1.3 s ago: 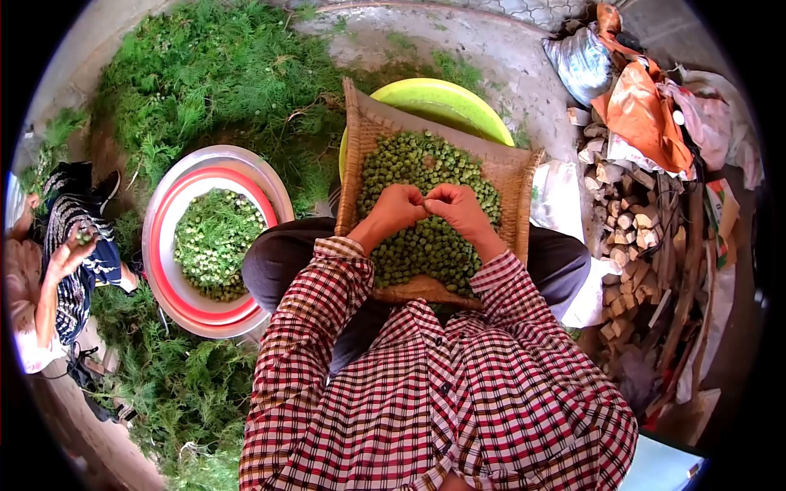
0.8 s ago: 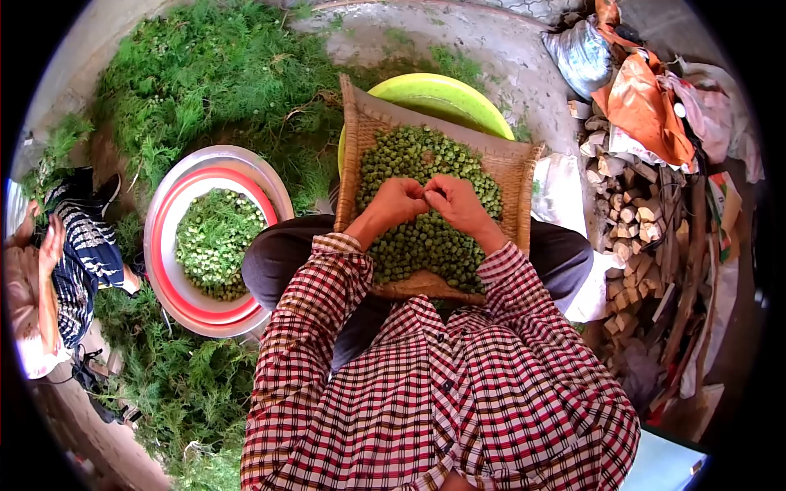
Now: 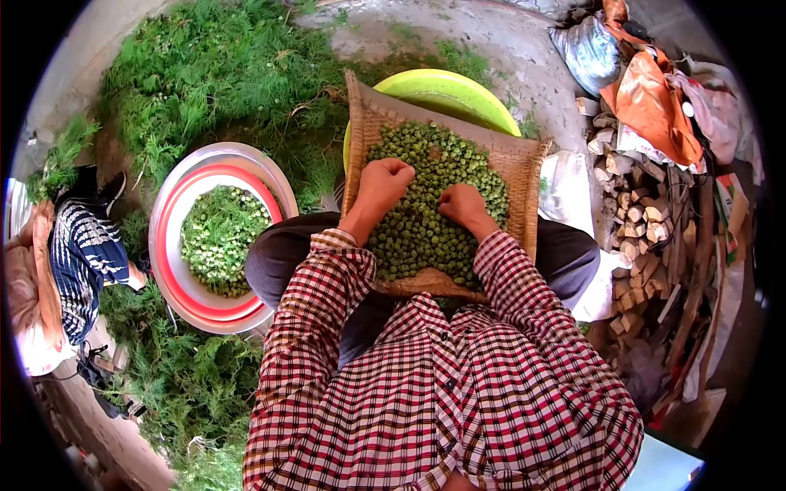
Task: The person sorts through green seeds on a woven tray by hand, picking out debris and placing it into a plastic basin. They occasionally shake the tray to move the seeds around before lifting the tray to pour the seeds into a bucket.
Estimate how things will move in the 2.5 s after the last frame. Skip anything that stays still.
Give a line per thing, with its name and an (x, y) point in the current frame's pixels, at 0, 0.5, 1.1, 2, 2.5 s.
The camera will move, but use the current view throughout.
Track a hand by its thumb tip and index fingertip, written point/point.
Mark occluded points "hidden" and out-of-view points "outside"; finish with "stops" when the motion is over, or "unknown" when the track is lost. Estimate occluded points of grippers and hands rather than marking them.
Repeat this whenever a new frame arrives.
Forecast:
left hand: (412, 169)/(410, 176) (372, 136)/(376, 139) (371, 138)/(376, 142) (361, 142)/(361, 141) (359, 145)/(360, 146)
right hand: (443, 206)/(444, 207) (451, 195)/(455, 202) (418, 151)/(419, 148) (391, 154)/(400, 131) (386, 199)/(395, 188)

